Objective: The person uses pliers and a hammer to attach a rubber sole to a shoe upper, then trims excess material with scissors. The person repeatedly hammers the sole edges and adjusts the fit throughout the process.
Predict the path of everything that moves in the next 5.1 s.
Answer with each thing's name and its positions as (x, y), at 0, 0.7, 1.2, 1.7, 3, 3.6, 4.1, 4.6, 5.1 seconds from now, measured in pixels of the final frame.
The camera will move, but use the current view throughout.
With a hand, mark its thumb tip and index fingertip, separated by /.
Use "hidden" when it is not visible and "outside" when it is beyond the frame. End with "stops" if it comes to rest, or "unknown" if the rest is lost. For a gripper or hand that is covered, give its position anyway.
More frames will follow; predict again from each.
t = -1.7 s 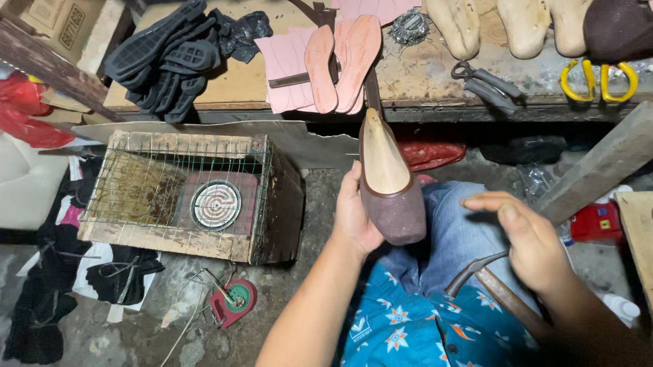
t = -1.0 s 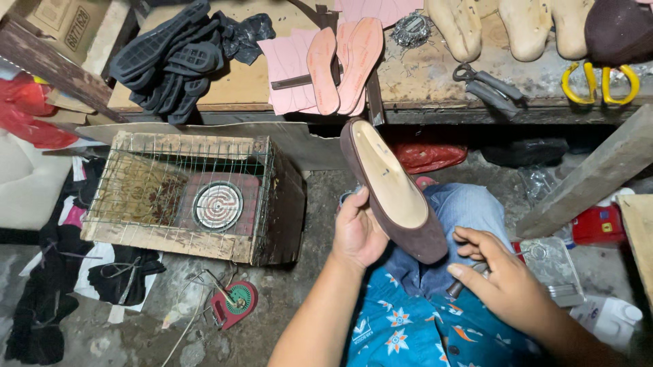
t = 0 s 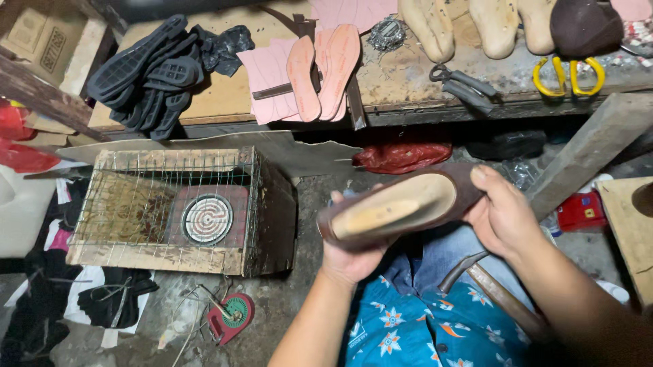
brown shoe on wooden last: (400, 207) (427, 229) (420, 229) (416, 236) (425, 271) (423, 278) (406, 232) (393, 248) (378, 242)
left hand: (341, 194)/(385, 185) (405, 216)/(419, 204) (394, 196)/(391, 178) (392, 208)/(402, 187) (402, 267)/(445, 251) (400, 269)/(446, 258) (388, 240)/(408, 217) (396, 251)/(384, 213) (390, 222)/(348, 206)
right hand: (478, 176)/(452, 174) (422, 150)/(408, 159) (419, 160)/(406, 156) (406, 177)/(394, 188) (416, 247)/(400, 191) (414, 245)/(398, 209) (428, 215)/(411, 161) (406, 230)/(400, 202) (392, 248)/(387, 200)

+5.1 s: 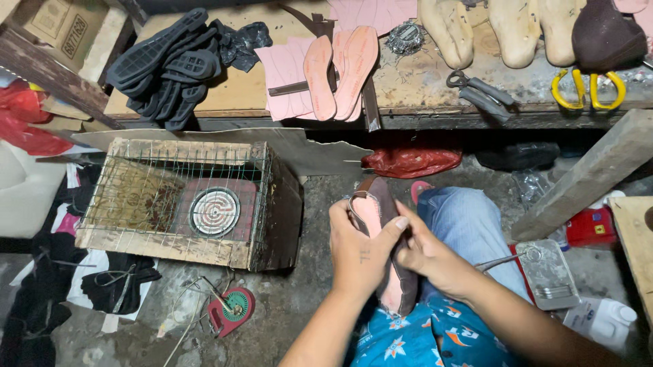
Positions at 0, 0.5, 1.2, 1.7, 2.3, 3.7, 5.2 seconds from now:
brown shoe on wooden last: (386, 245) (375, 264) (348, 203) (364, 196) (371, 204) (345, 223) (215, 237)
grey-handled pliers: (481, 94) (481, 94) (511, 68) (400, 242) (404, 250) (443, 99) (449, 169)
left hand: (399, 225)/(357, 207) (343, 186)/(368, 206) (312, 139)/(330, 150) (354, 141)/(354, 159) (364, 152)/(367, 166) (298, 219)/(338, 183) (232, 260)/(195, 260)
right hand: (399, 251)/(396, 203) (413, 211)/(417, 194) (502, 123)/(510, 101) (406, 260)/(378, 234) (417, 237)/(376, 238) (431, 106)/(431, 106) (450, 186)/(460, 160)

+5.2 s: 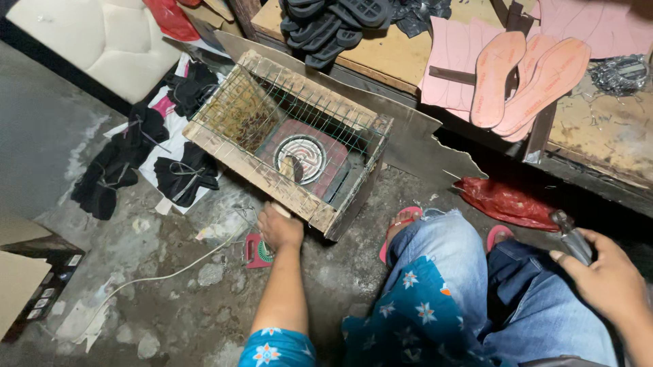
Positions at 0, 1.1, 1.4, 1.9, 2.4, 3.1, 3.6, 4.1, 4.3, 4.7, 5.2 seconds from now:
brown shoe on wooden last: (288, 181) (285, 170) (287, 171) (276, 182) (304, 235) (485, 233) (513, 261) (522, 272) (519, 273) (518, 268) (506, 270)
grey-handled pliers: (573, 240) (570, 244) (571, 244) (573, 243) (533, 248) (520, 254) (526, 325) (530, 329) (516, 320) (503, 301) (501, 312)
left hand: (292, 210)/(262, 194) (295, 195)/(272, 192) (295, 193)/(272, 190) (292, 208)/(261, 203) (314, 262)/(306, 231) (481, 184)/(503, 167) (531, 232)/(516, 233) (534, 247)/(518, 242) (528, 246)/(512, 242) (523, 286)/(539, 235) (495, 285)/(497, 252)
right hand: (554, 254)/(580, 233) (553, 260)/(578, 239) (555, 260)/(579, 237) (555, 259)/(579, 239) (509, 269)/(519, 250) (481, 265)/(504, 234) (507, 349)/(518, 285) (523, 354)/(534, 318) (513, 346)/(523, 311) (493, 314)/(512, 296) (489, 329)/(492, 286)

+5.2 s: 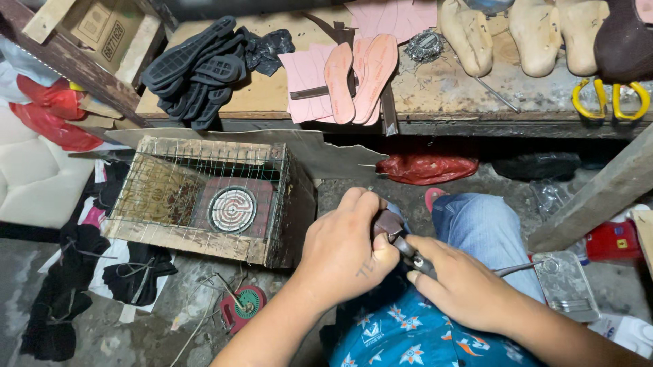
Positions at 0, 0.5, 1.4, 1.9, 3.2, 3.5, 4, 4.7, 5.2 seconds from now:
brown shoe on wooden last: (387, 225) (387, 226) (386, 226) (387, 226) (379, 222) (378, 226) (374, 226) (368, 225) (384, 214)
grey-handled pliers: (415, 259) (418, 250) (413, 248) (416, 245) (406, 243) (404, 249) (400, 252) (386, 251) (387, 244)
left hand: (384, 240)/(376, 215) (383, 241)/(377, 211) (383, 236)/(381, 202) (385, 235)/(387, 203) (376, 226)/(374, 200) (373, 233)/(372, 203) (372, 232)/(367, 205) (359, 232)/(350, 205) (352, 229)/(346, 203)
right hand: (412, 278)/(402, 242) (419, 271)/(413, 224) (424, 269)/(414, 230) (415, 266)/(416, 231) (399, 254)/(411, 236) (397, 267)/(401, 249) (388, 267)/(399, 252) (377, 269)/(380, 254) (377, 259)/(390, 236)

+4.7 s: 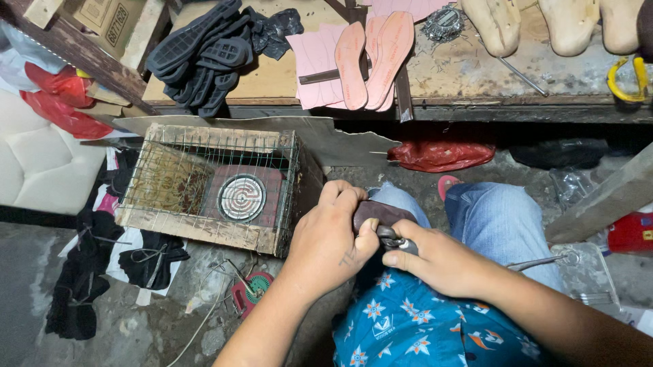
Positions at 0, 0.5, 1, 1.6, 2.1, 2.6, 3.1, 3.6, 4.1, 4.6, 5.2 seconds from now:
brown shoe on wooden last: (382, 217) (399, 206) (441, 206) (443, 206) (456, 221) (451, 209) (452, 210) (452, 209) (455, 210) (409, 204) (371, 246)
grey-handled pliers: (400, 244) (401, 237) (428, 239) (445, 239) (507, 97) (510, 85) stops
wooden-handled hammer: (529, 265) (529, 265) (529, 265) (529, 265) (529, 265) (529, 265) (513, 264) (463, 238) (464, 261) (524, 276) (538, 304)
left hand: (372, 225)/(363, 196) (365, 220)/(358, 194) (394, 227)/(395, 203) (403, 225)/(397, 201) (412, 218)/(409, 210) (416, 240)/(400, 192) (415, 238)/(402, 195) (415, 236)/(402, 195) (417, 236)/(405, 195) (385, 212)/(369, 171) (380, 196)/(376, 175)
right hand: (389, 261)/(393, 245) (390, 251)/(403, 228) (427, 257)/(423, 231) (447, 258)/(449, 237) (500, 113)/(518, 84) (523, 189)/(540, 193) (512, 287)/(512, 262) (468, 255)/(466, 229) (438, 248)/(446, 224) (530, 301)/(536, 282) (510, 134)/(526, 106)

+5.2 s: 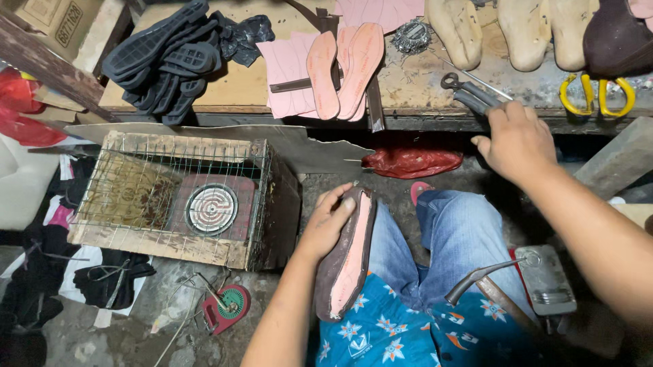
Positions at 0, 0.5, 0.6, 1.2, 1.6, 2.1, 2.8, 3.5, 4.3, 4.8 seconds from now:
brown shoe on wooden last: (346, 255) (362, 238) (393, 219) (439, 210) (453, 206) (456, 202) (457, 200) (451, 200) (458, 207) (458, 208)
grey-handled pliers: (472, 95) (540, 90) (565, 173) (490, 219) (484, 216) (487, 215) (485, 215) (487, 220) (492, 223) (494, 224)
left hand: (354, 204)/(350, 184) (378, 229)/(378, 177) (406, 221)/(415, 168) (446, 201)/(453, 173) (457, 211)/(460, 178) (462, 209)/(468, 179) (464, 213)/(468, 180) (462, 214)/(464, 182) (472, 217)/(475, 187) (471, 217)/(474, 189)
right hand: (476, 143)/(490, 117) (528, 141)/(536, 114) (540, 171)/(527, 144) (476, 228)/(486, 213) (477, 230)/(490, 222) (474, 232)/(485, 217) (486, 228)/(491, 227) (472, 240)/(480, 224) (483, 237)/(499, 228) (478, 241)/(496, 230)

